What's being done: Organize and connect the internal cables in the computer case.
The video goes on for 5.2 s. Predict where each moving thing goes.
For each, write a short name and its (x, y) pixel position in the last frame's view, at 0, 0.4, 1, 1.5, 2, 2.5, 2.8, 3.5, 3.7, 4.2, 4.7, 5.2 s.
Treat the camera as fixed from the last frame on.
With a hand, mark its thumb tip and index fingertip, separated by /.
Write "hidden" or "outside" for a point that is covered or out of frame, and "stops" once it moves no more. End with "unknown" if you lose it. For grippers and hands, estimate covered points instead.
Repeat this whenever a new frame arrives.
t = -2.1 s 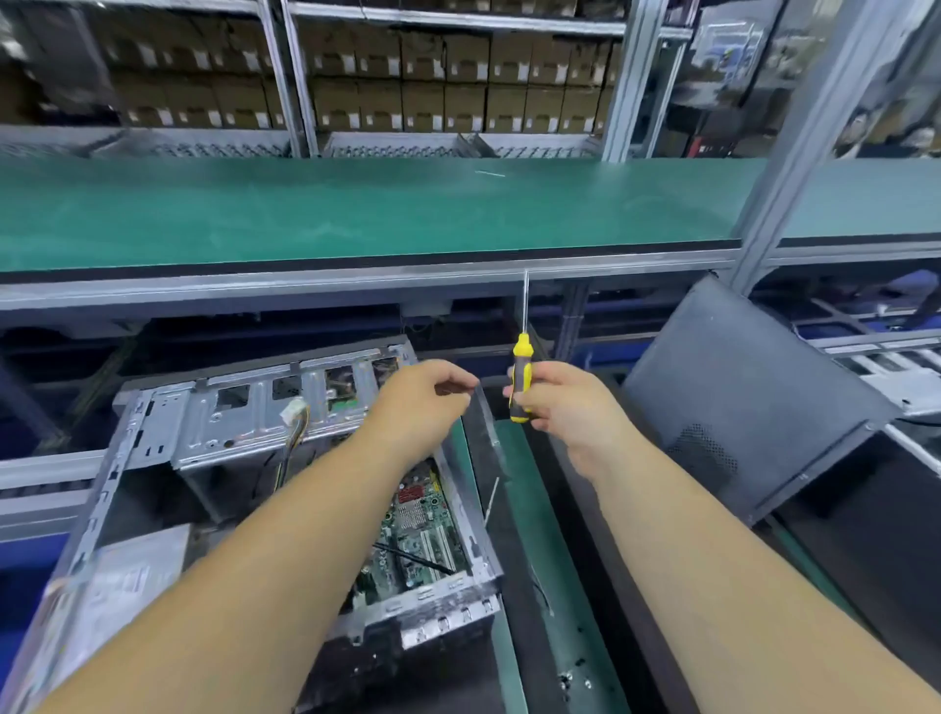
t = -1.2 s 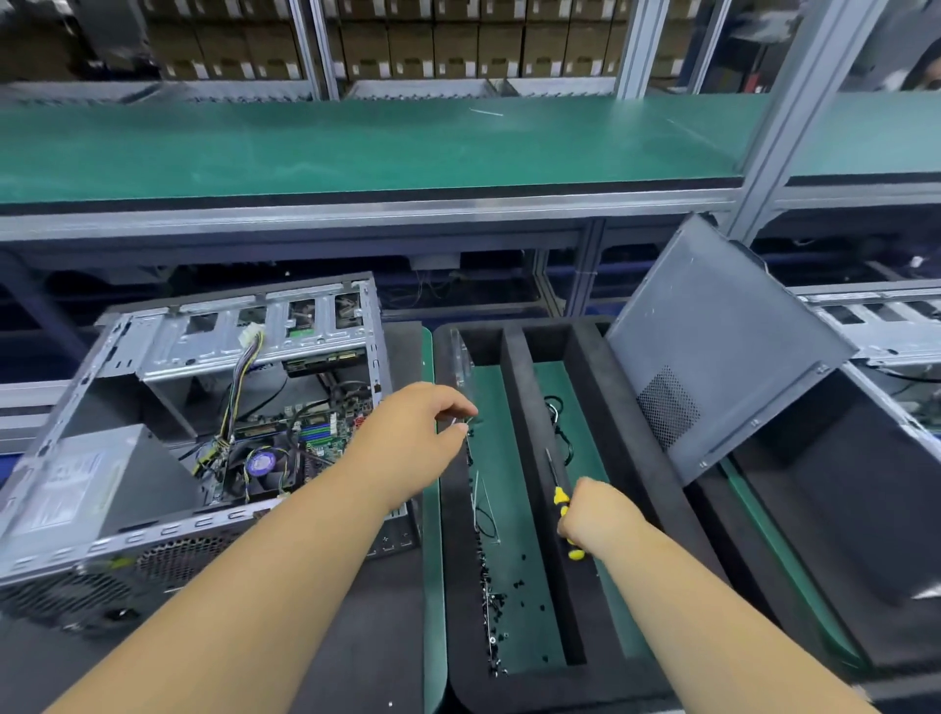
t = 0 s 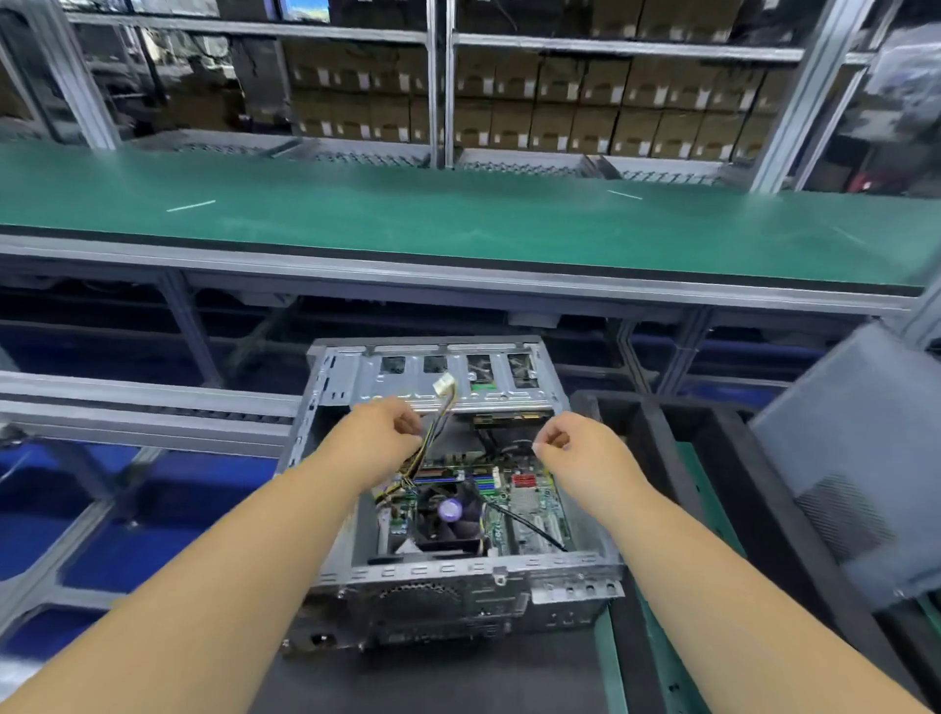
yellow-black power cable with white connector: (431, 430) (440, 414) (480, 452) (462, 459) (466, 457) (475, 448) (473, 442) (473, 445) (472, 445) (472, 445) (472, 445) (456, 440)
left hand: (413, 437)/(422, 433) (438, 430)/(440, 418) (463, 442)/(463, 450) (431, 441)/(438, 434) (439, 443)/(440, 450) (445, 432)/(446, 437) (437, 444)/(436, 450) (429, 448)/(429, 455) (429, 450)/(430, 459) (427, 448)/(423, 458) (437, 448)/(433, 453) (414, 466)/(437, 431)
right hand: (538, 442)/(538, 450) (495, 433)/(492, 440) (496, 437)/(499, 424) (515, 470)/(483, 435) (471, 447)/(491, 465) (472, 454)/(493, 471) (485, 449)/(502, 466) (483, 447)/(503, 457) (485, 448)/(506, 463) (485, 453)/(498, 461) (495, 454)/(496, 456) (498, 457)/(494, 458)

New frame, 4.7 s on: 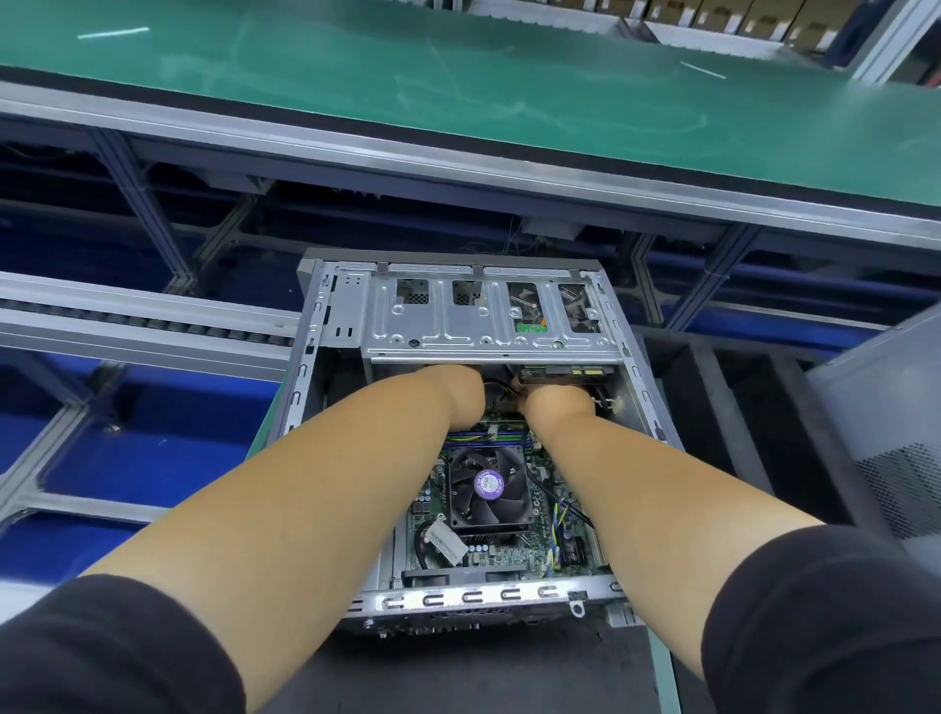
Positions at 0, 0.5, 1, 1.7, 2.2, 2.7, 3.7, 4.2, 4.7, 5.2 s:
yellow-black power cable with white connector: (500, 389) (495, 393) (491, 398) (470, 404) (477, 388) (473, 386) (461, 390) (464, 391) (470, 388) (461, 395)
left hand: (468, 400)/(460, 403) (444, 428)/(469, 381) (437, 430)/(442, 434) (419, 418)/(423, 406) (427, 407)/(433, 406) (441, 407)/(435, 405) (417, 406)/(416, 414) (412, 404)/(412, 414) unknown
right hand: (529, 402)/(527, 403) (534, 408)/(527, 407) (517, 402)/(515, 384) (471, 411)/(483, 381) (485, 401)/(492, 363) (470, 398)/(488, 371) (476, 392)/(483, 398) (483, 396)/(495, 398) (490, 400)/(501, 402) (477, 399)/(490, 377)

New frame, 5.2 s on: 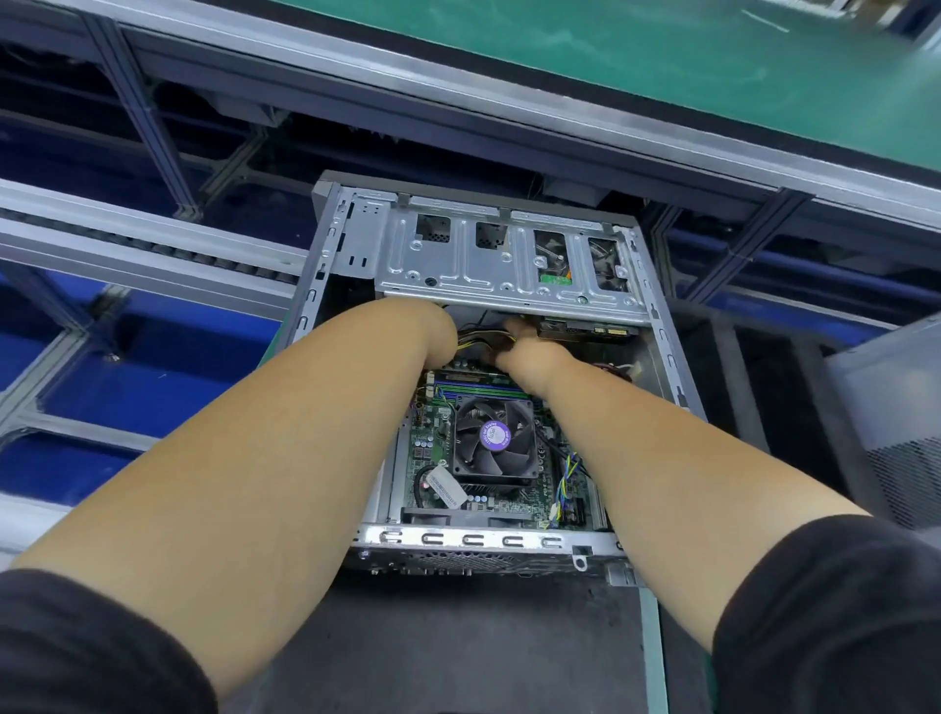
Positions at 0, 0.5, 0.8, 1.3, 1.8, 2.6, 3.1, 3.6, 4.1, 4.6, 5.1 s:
yellow-black power cable with white connector: (478, 339) (457, 345) (467, 341) (481, 343) (496, 344) stops
long black internal cable: (565, 454) (565, 454) (565, 454) (565, 454) (582, 388) (569, 398) (632, 459) (569, 423) stops
thin multicolored fan cable: (563, 486) (563, 486) (563, 486) (563, 486) (563, 486) (565, 505) (579, 499) (567, 515) (570, 516) (571, 518) (562, 520)
left hand: (414, 346)/(416, 356) (409, 353)/(405, 361) (428, 365)/(413, 381) (509, 386)/(509, 390) (621, 473)/(551, 462) (564, 506)/(564, 500) (576, 496)/(608, 465) (555, 515)/(556, 505) (559, 512)/(561, 504) (560, 516)/(561, 511) (554, 515)/(552, 505)
right hand: (489, 351)/(504, 332) (449, 354)/(482, 305) (459, 366)/(458, 350) (580, 404)/(546, 421) (661, 356)/(620, 358) (655, 369)/(632, 365) (633, 372)/(605, 369) (640, 370)/(610, 370) (635, 368)/(608, 371) (633, 370)/(606, 374) (634, 373)/(608, 379)

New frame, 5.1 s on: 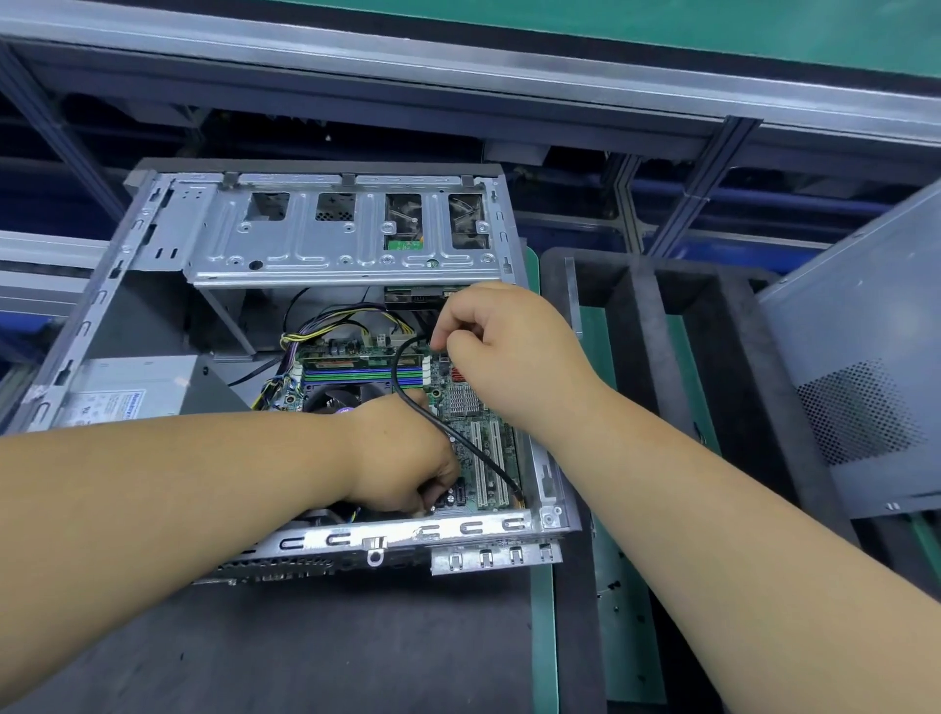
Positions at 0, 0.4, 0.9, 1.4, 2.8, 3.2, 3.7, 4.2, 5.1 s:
long black internal cable: (413, 403) (412, 402) (408, 400) (397, 416) (496, 412) stops
thin multicolored fan cable: (426, 504) (430, 504) (426, 499) (386, 495) hidden hidden hidden hidden hidden
black multi-connector power cable: hidden hidden hidden hidden (672, 401) (723, 392) (648, 397) (602, 491) (602, 491)
black SATA cable with white label: hidden hidden hidden hidden hidden hidden hidden (792, 421) (709, 404)
left hand: (427, 498)/(427, 488) (422, 485)/(422, 482) (425, 502)/(438, 494) (356, 333)/(359, 367) (707, 399)/(751, 403) (776, 431)/(814, 433) (721, 397)/(741, 385) (712, 408)/(727, 396) (701, 391)/(720, 386)
right hand: (464, 336)/(436, 346) (465, 336)/(435, 349) (477, 323)/(435, 334) (558, 270)/(525, 256) (756, 423)/(742, 413) (880, 389)/(864, 371) (776, 422)/(767, 404) (691, 448)/(690, 443) (717, 401)/(693, 379)

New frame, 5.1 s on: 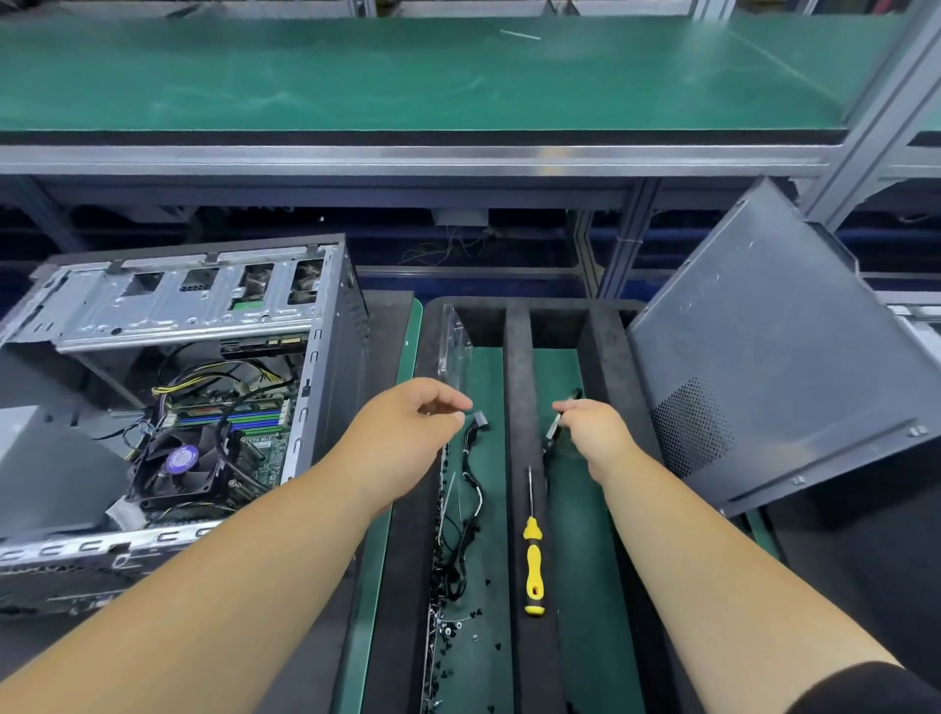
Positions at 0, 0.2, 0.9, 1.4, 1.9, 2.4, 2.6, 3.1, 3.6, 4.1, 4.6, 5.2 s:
black SATA cable with white label: (554, 427) (559, 383) (175, 353) (1, 453) (170, 409) (220, 421) (229, 416) stops
left hand: (455, 407)/(471, 402) (456, 415)/(470, 407) (166, 342)/(156, 326) (41, 370)/(53, 409) (154, 332)/(180, 370) (206, 388)/(189, 396) (215, 380)/(192, 393) (215, 377)/(194, 387) stops
right hand: (566, 424)/(549, 405) (584, 380)/(563, 356) (272, 358)/(248, 309) (65, 400)/(45, 375) (226, 371)/(214, 379) (294, 356)/(270, 366) (304, 354)/(281, 362) stops

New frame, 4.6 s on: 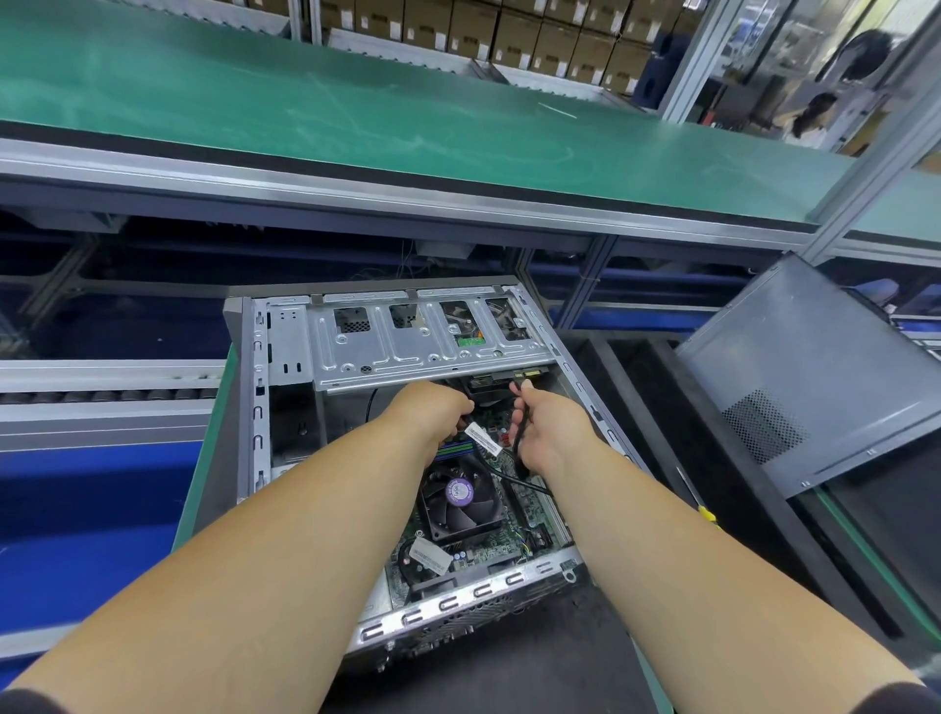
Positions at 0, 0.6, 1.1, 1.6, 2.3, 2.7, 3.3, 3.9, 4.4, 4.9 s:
black SATA cable with white label: (485, 440) (485, 443) (486, 443) (485, 441) (483, 443) (496, 458) (494, 440) (529, 457) (524, 450) (530, 446)
left hand: (470, 405)/(465, 418) (470, 408)/(464, 420) (470, 409)/(463, 421) (470, 408)/(463, 420) (468, 407)/(462, 419) (486, 417)/(481, 414) (512, 403)/(489, 412) (491, 400)/(470, 432) (487, 443)/(486, 453) (469, 443)/(475, 458)
right hand: (521, 385)/(506, 387) (522, 384)/(506, 389) (523, 385)/(506, 389) (523, 383)/(506, 388) (521, 384)/(505, 388) (519, 389)/(509, 399) (489, 383)/(485, 384) (522, 386)/(514, 396) stops

